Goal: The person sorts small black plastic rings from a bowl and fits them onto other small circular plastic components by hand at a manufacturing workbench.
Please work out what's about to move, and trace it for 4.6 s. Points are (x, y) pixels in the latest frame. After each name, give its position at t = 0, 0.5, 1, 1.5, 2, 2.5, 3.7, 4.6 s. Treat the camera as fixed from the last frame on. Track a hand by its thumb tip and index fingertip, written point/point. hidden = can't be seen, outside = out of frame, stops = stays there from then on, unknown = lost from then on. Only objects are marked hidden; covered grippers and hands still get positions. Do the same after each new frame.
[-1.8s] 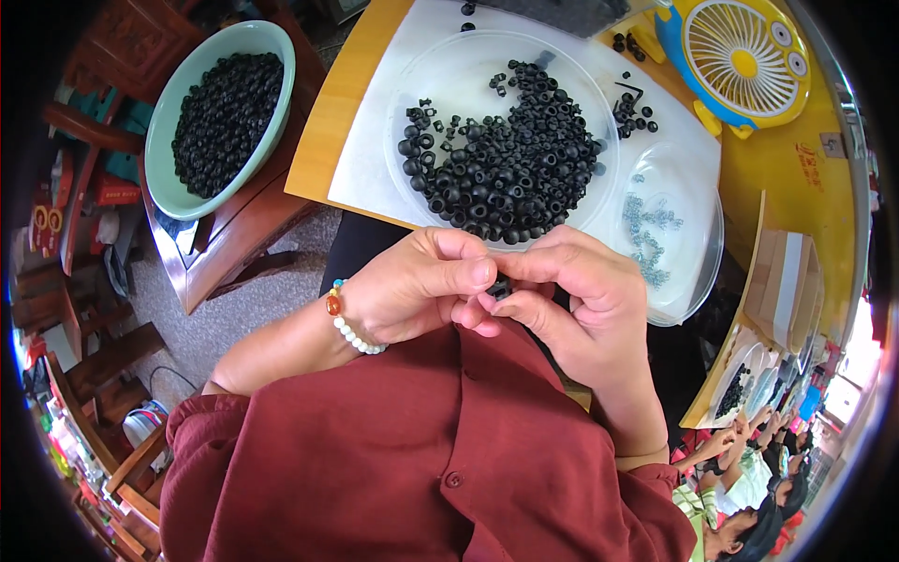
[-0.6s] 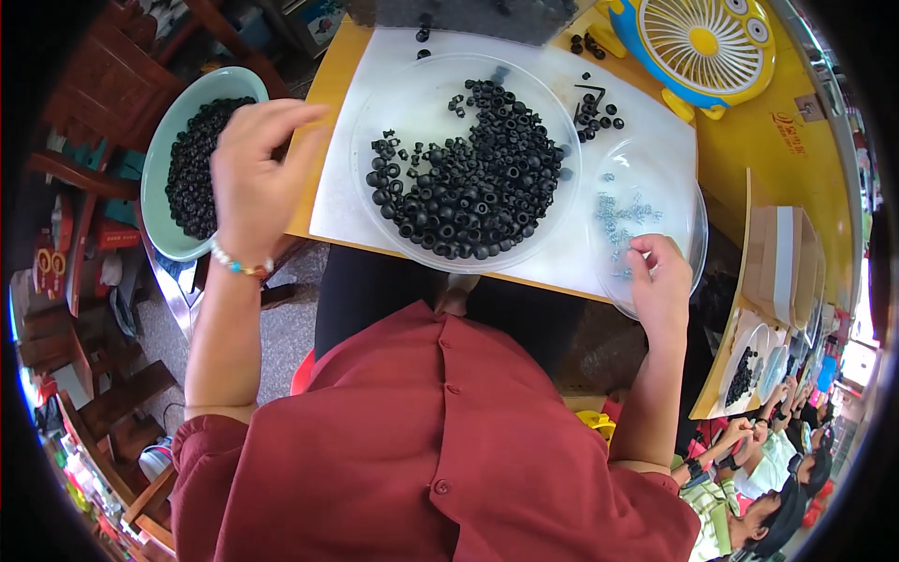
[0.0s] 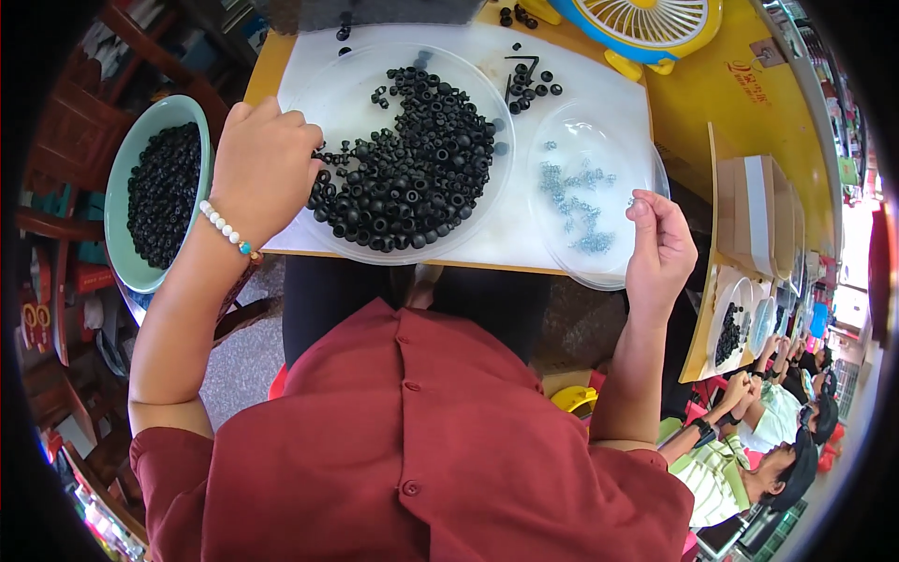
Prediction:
black hollow plastic bead: hidden hidden hidden hidden (425, 218) (409, 235) (349, 248) (367, 218)
small metal spring: hidden hidden hidden (560, 195) (438, 222) (443, 241) hidden hidden
left hand: (315, 151)/(317, 142) (324, 150)/(330, 143) (300, 140)/(305, 138) (339, 175)/(342, 164) (418, 244)/(432, 207) (392, 235)/(425, 193) (333, 243)/(356, 224) (342, 211)/(372, 193)
right hand: (639, 204)/(638, 192) (645, 198)/(644, 186) (619, 194)/(622, 188) (567, 196)/(577, 185) (452, 233)/(456, 208) (458, 247)/(460, 225) (389, 216)/(391, 204) (431, 199)/(418, 167)

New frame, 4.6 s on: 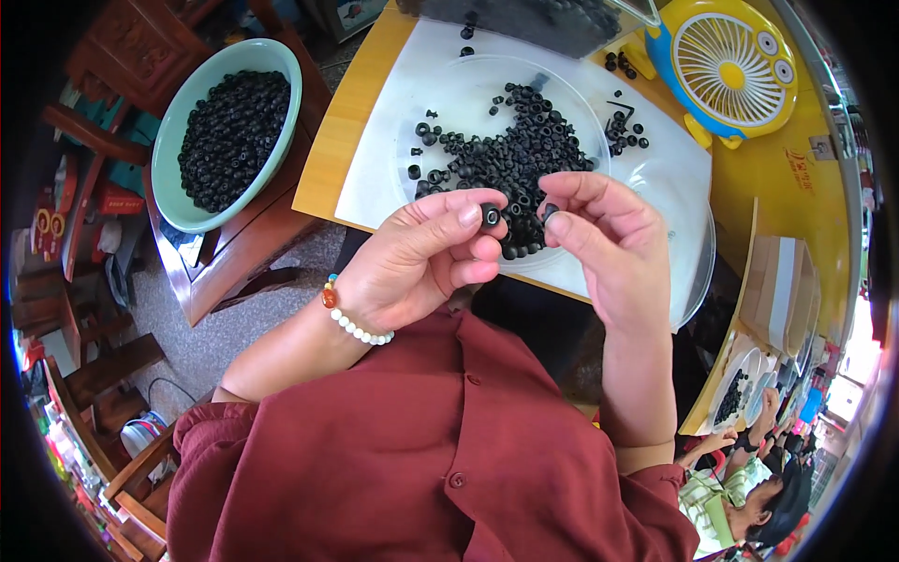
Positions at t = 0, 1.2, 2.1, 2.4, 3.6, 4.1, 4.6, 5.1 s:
black hollow plastic bead: (489, 216) (510, 259) (496, 294) (497, 290) hidden hidden hidden hidden
small black plastic plunger: (549, 214) (524, 265) hidden hidden hidden hidden hidden hidden
black hollow plastic bead: (423, 129) (423, 129) (423, 129) (423, 129) (423, 129) (466, 171) (526, 235) (525, 255)
small metal spring: hidden hidden hidden hidden hidden (659, 221) (565, 258) (539, 270)
left hand: (468, 203)/(497, 194) (493, 249)/(514, 235) (486, 288)/(501, 275) (487, 293)/(498, 277) (421, 108)/(426, 100) (437, 125)/(450, 116) (504, 229)/(540, 212) (508, 249)/(523, 232)
right hand: (556, 216)/(548, 184) (530, 276)/(537, 257) (499, 309)/(514, 276) (508, 308)/(514, 281) (662, 212)/(664, 214) (671, 228)/(671, 216) (572, 265)/(580, 241) (550, 272)/(562, 261)

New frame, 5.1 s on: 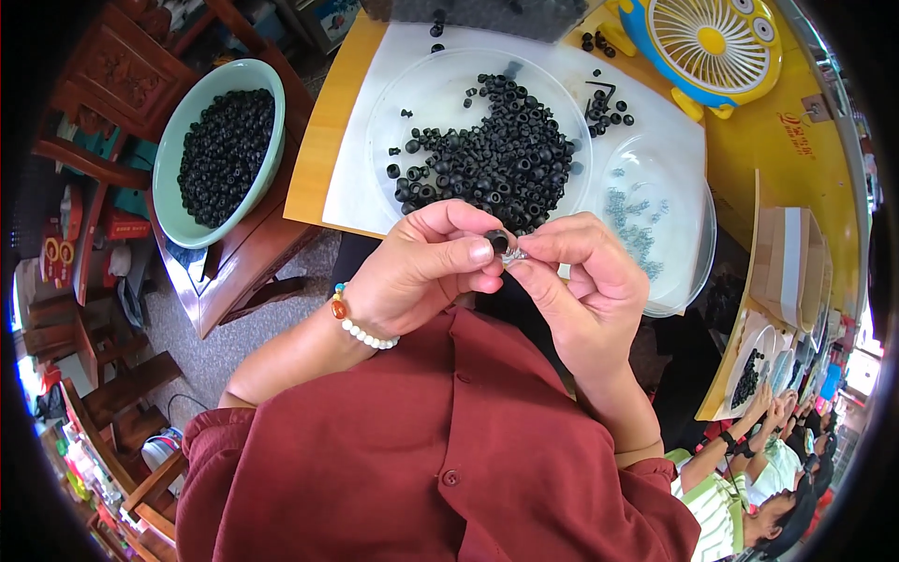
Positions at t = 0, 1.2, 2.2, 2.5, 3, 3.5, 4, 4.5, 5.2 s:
black hollow plastic bead: (497, 243) (403, 204) (489, 253) (487, 253) (482, 267) (479, 293) (474, 300) (353, 186) hidden
small black plastic plunger: hidden hidden (527, 247) (508, 257) (494, 275) (494, 300) hidden hidden hidden
left hand: (481, 239)/(495, 220) (374, 192)/(399, 177) (468, 246)/(495, 227) (467, 240)/(491, 226) (465, 260)/(484, 242) (468, 304)/(478, 274) (466, 311)/(474, 277) (353, 197)/(355, 166) (366, 161)/(373, 144)
right hand: (525, 258)/(534, 245) (424, 101)/(423, 93) (547, 248)/(549, 226) (523, 265)/(527, 244) (509, 275)/(511, 257) (504, 303)/(495, 277) (498, 306)/(480, 289) (578, 223)/(568, 208) (650, 190)/(654, 180)

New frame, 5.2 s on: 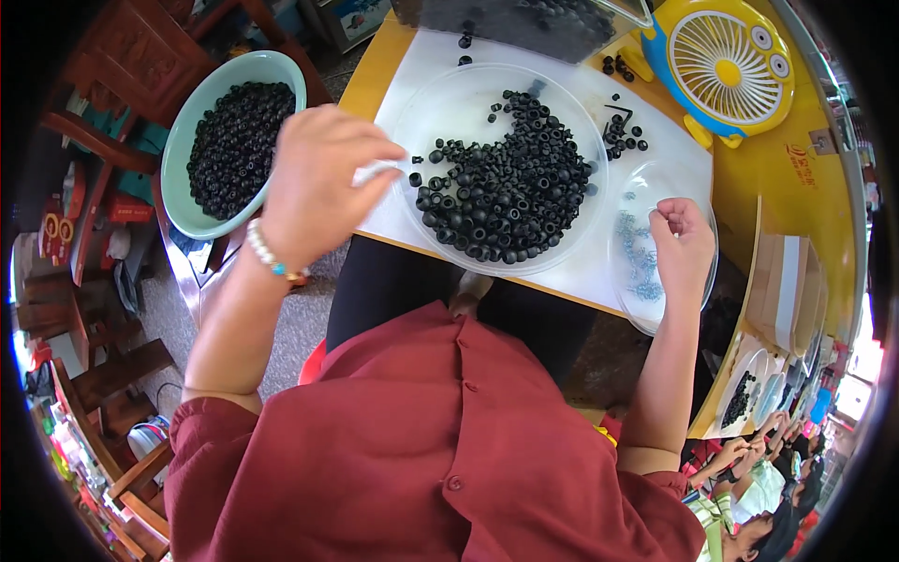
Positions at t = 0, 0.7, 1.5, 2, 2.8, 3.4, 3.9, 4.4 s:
black hollow plastic bead: (414, 178) (486, 218) (509, 261) (463, 264) (461, 239) (510, 262) (509, 267) (509, 294)
small metal spring: hidden (572, 257) (517, 275) hidden hidden hidden hidden hidden
small black plastic plunger: hidden hidden hidden hidden (519, 205) (527, 269) hidden hidden
left hand: (387, 167)/(396, 151) (476, 216)/(495, 197) (490, 248)/(511, 237) (450, 251)/(480, 239) (440, 226)/(469, 212) (487, 250)/(517, 234) (493, 261)/(512, 243) (494, 296)/(512, 279)
right hand: (658, 213)/(662, 204) (581, 265)/(581, 238) (531, 279)/(539, 272) (495, 237)/(491, 220) (527, 196)/(537, 186) (550, 260)/(545, 255) (536, 263)/(531, 265) (535, 284)/(524, 294)

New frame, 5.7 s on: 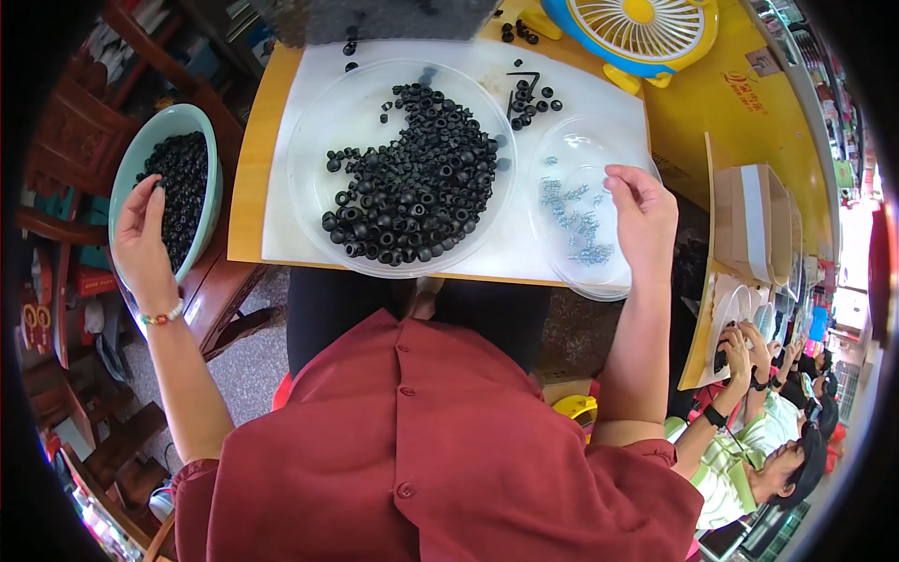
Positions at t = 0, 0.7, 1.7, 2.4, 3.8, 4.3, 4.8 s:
black hollow plastic bead: (334, 164) (334, 164) (373, 198) (367, 229) (421, 261) (424, 274) (424, 286)
small metal spring: hidden hidden (590, 199) hidden (505, 262) (436, 281) (434, 289)
left hand: (160, 188)/(157, 172) (320, 177)/(324, 159) (377, 203)/(386, 183) (362, 229)/(374, 210) (409, 267)/(429, 229) (416, 283)/(429, 249) (423, 297)/(426, 267)
right hand: (615, 178)/(611, 168) (587, 197)/(589, 192) (599, 200)/(602, 193) (621, 200)/(624, 180) (522, 262)/(522, 240) (456, 271)/(450, 259) (450, 282)/(452, 269)

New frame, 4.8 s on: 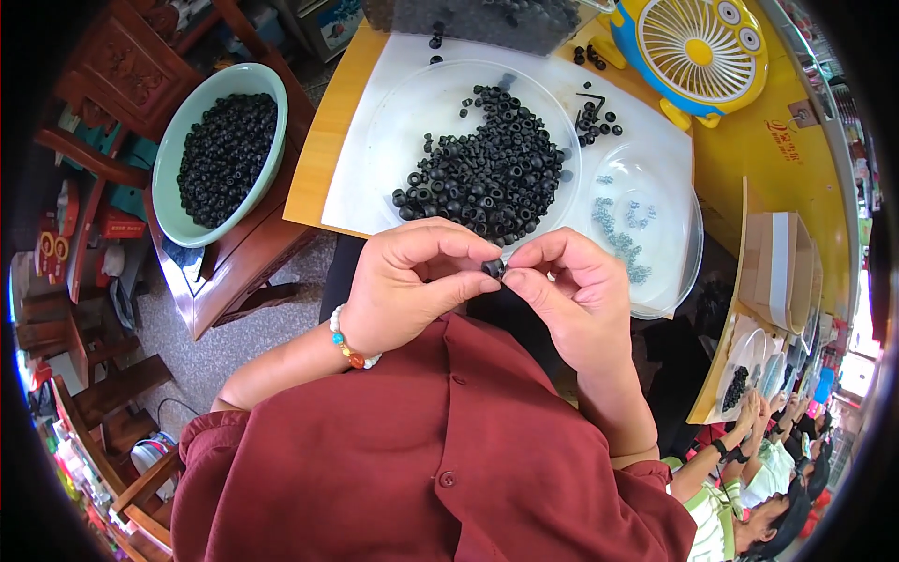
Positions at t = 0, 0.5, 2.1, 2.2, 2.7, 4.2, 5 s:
black hollow plastic bead: (493, 268) (456, 266) (482, 280) (480, 281) (479, 290) (467, 312) hidden
left hand: (489, 280)/(498, 251) (455, 277)/(463, 251) (475, 291)/(488, 254) (475, 294)/(486, 260) (474, 304)/(486, 274) (471, 325)/(485, 295) (239, 149)/(241, 135)
right hand: (519, 268)/(523, 256) (478, 254)/(479, 261) (512, 287)/(509, 266) (509, 291)/(508, 271) (512, 297)/(512, 287) (489, 312)/(481, 319) (652, 226)/(655, 217)

